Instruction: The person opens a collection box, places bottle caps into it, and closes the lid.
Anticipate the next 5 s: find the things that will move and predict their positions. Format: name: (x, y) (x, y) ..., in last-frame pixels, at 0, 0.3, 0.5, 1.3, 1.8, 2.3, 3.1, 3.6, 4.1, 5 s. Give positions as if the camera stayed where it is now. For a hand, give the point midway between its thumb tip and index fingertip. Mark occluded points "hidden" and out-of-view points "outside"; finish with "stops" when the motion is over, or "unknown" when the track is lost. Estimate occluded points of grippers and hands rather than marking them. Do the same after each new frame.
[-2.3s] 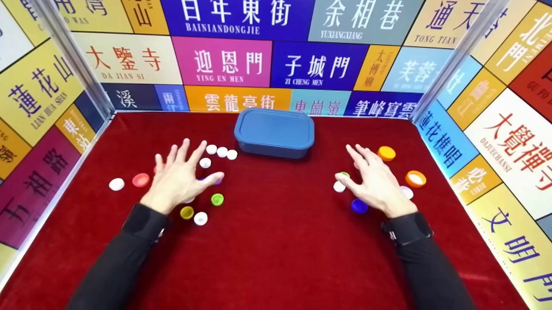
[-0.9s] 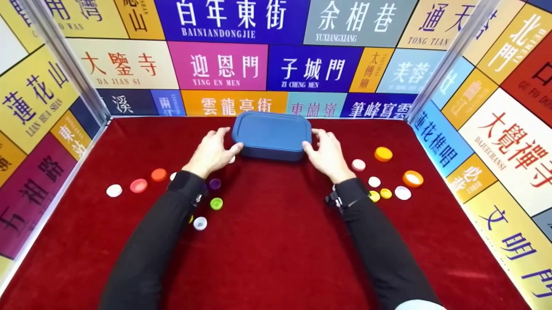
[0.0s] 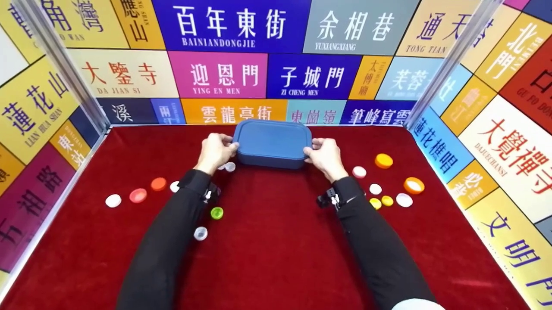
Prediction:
blue plastic box: (272, 154) (272, 155) (274, 158) (281, 172) (283, 182) (284, 188) (287, 198) (287, 204) (289, 211) (289, 211)
blue plastic lid: (273, 139) (273, 140) (275, 142) (280, 156) (283, 166) (284, 171) (287, 182) (287, 188) (289, 195) (288, 195)
left hand: (242, 138) (242, 141) (242, 143) (247, 159) (248, 170) (249, 178) (250, 190) (250, 196) (251, 202) (256, 194)
right hand: (314, 141) (315, 142) (316, 143) (325, 155) (327, 165) (329, 169) (333, 180) (335, 185) (337, 191) (336, 186)

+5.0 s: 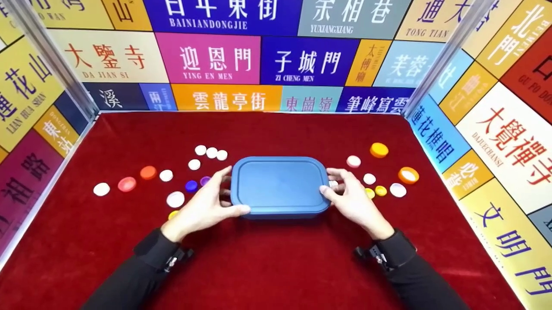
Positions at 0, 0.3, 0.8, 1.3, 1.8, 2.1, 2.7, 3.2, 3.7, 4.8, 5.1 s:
blue plastic lid: (279, 184) (279, 184) (281, 185) (281, 185) (281, 184) (281, 184) (282, 183) (283, 180) (284, 176) (281, 157) (282, 150)
right hand: (329, 176) (324, 174) (290, 189) (272, 202) (274, 206) (274, 206) (274, 204) (276, 198) (282, 191) (308, 164) (315, 156)

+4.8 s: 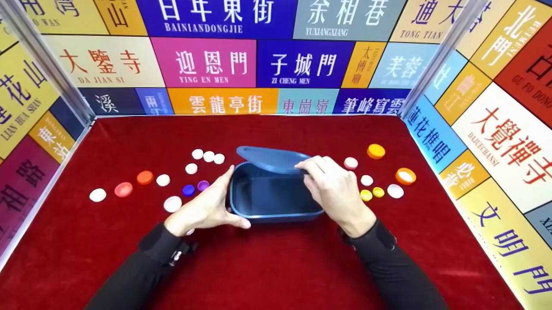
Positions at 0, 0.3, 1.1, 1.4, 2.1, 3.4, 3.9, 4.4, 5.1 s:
blue plastic lid: (278, 160) (279, 153) (307, 133) (313, 127) (322, 118) (327, 136) stops
left hand: (250, 188) (250, 187) (242, 179) stops
right hand: (305, 166) (312, 158) (333, 139) (338, 132) (344, 122) (351, 140) (352, 142) (352, 138) (347, 143)

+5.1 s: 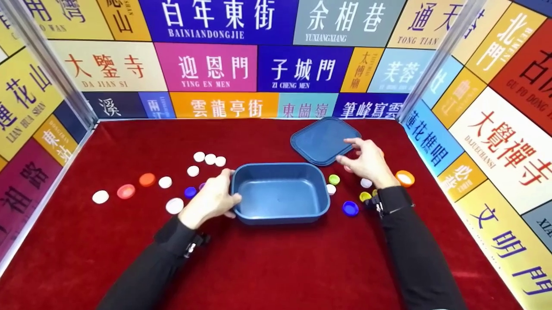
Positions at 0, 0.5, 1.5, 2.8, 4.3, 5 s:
pale pink bottle cap: (348, 168) (348, 168) (349, 168) (317, 160) (294, 199) (295, 199)
right hand: (347, 146) (347, 158) (350, 162) (316, 157) (298, 189) (304, 166)

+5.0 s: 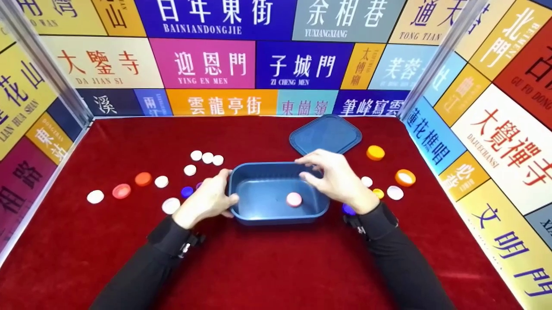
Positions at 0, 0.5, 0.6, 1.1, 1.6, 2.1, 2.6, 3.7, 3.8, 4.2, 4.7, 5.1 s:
large orange bottle cap: (375, 152) (375, 152) (375, 152) (375, 152) (375, 152) (375, 152) (373, 152) (344, 149) (338, 151) (319, 162) (300, 183) (295, 194)
right hand: (303, 165) (336, 144) (343, 143) (361, 143) (368, 141) (371, 144) (373, 146) (343, 144) (338, 145) (316, 159) (299, 181) (293, 194)

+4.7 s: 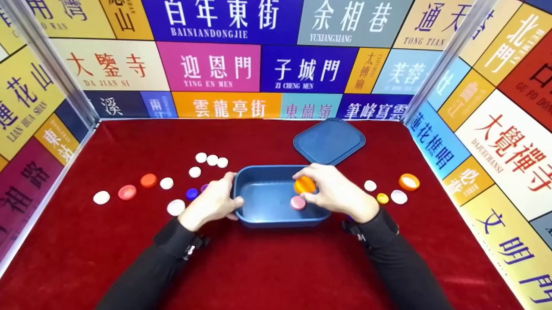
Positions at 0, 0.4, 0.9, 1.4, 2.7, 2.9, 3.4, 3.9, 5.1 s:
large orange bottle cap: (304, 186) (299, 197) stops
right hand: (303, 184) (297, 197) (299, 195) (302, 187) (347, 153) (356, 153) (382, 154) (402, 160) (404, 171)

